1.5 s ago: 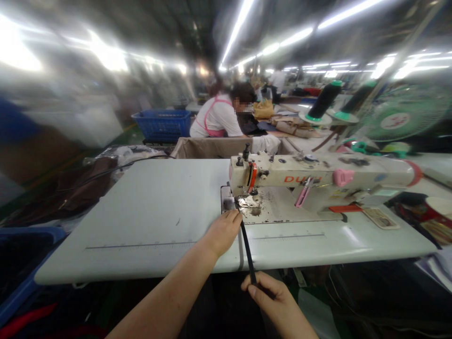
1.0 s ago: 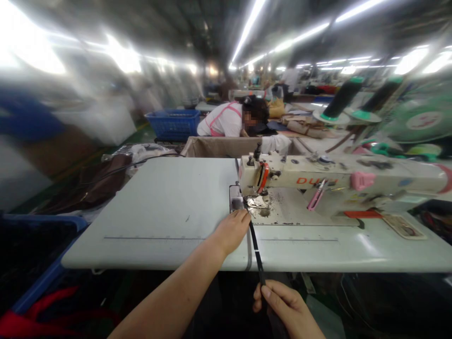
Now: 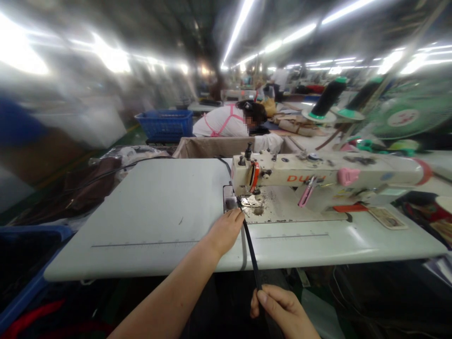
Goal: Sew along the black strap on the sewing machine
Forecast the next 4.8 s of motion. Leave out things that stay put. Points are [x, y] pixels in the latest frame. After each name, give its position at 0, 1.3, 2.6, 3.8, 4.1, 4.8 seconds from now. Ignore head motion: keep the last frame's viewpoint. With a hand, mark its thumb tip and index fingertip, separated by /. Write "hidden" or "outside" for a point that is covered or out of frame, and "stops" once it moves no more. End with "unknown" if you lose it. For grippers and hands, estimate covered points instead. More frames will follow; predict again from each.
right hand: [255, 287]/[253, 313] [255, 284]/[250, 302] [254, 286]/[252, 310] [253, 283]/[252, 306] [254, 284]/[253, 310] [254, 287]/[252, 310]

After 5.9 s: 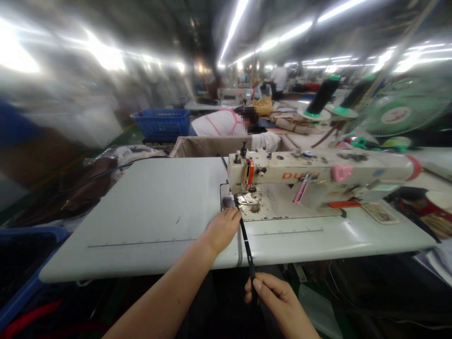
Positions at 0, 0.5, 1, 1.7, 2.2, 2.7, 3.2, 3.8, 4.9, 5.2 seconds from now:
black strap: [247, 245] [247, 244] [246, 243] [245, 243] [246, 241] [247, 244] [247, 244] [249, 243] [247, 236] [249, 234]
right hand: [251, 277]/[245, 292] [252, 279]/[249, 302] [251, 279]/[248, 303] [246, 278]/[242, 282] [250, 277]/[247, 300] [252, 278]/[249, 302] [252, 279]/[249, 304] [252, 272]/[248, 297] [250, 251]/[246, 264] [249, 246]/[247, 265]

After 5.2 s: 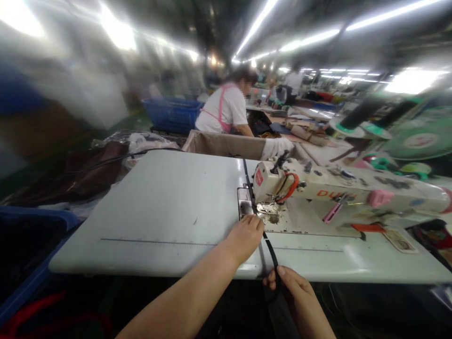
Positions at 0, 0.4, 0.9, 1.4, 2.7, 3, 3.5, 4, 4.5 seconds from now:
right hand: [277, 263]/[271, 282] [275, 252]/[269, 271] [267, 250]/[267, 269] [269, 255]/[269, 274] [273, 274]/[266, 297] [274, 282]/[268, 306] [272, 291]/[271, 314] [271, 273]/[263, 278] [273, 281]/[265, 296]

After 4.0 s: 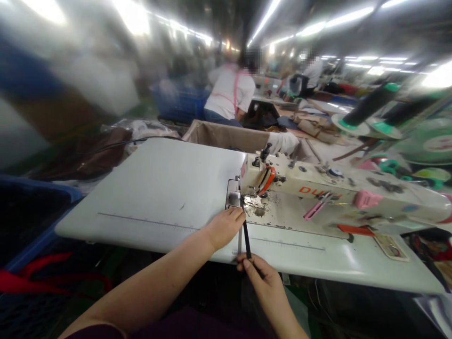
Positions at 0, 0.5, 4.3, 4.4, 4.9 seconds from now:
right hand: [242, 258]/[238, 263] [243, 265]/[237, 278] unknown

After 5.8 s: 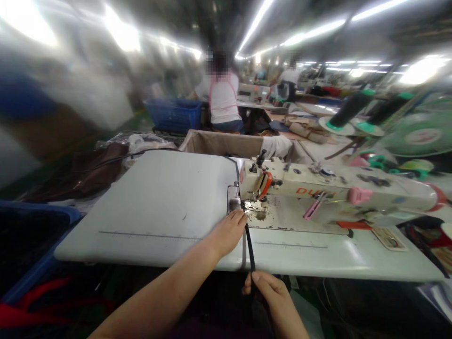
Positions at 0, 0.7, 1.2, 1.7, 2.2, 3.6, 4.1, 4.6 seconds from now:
black strap: [249, 244] [249, 248] [249, 243] [250, 246] [250, 247] [252, 232] [251, 236] [249, 241]
right hand: [252, 270]/[246, 289] [246, 279]/[246, 295] [247, 273]/[243, 276] [250, 263]/[245, 286] [251, 273]/[246, 295] unknown

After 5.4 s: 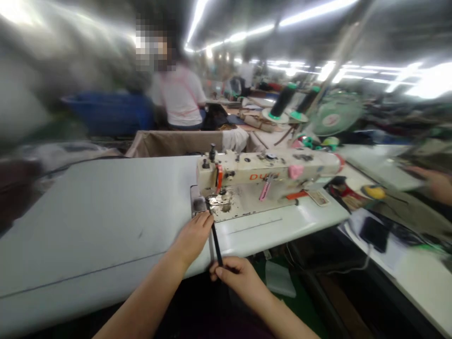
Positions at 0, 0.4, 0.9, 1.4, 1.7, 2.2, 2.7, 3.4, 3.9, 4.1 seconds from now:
black strap: [215, 240] [215, 239] [216, 242] [217, 240] [218, 239] [216, 238] [214, 231] [218, 238] stops
right hand: [213, 267]/[212, 275] [221, 267]/[214, 279] [222, 267]/[214, 281] [218, 265]/[217, 285] [220, 264]/[218, 283] [212, 278]/[216, 280] [214, 254]/[211, 251] [220, 265]/[216, 279] [220, 264]/[218, 284] [221, 264]/[219, 283]

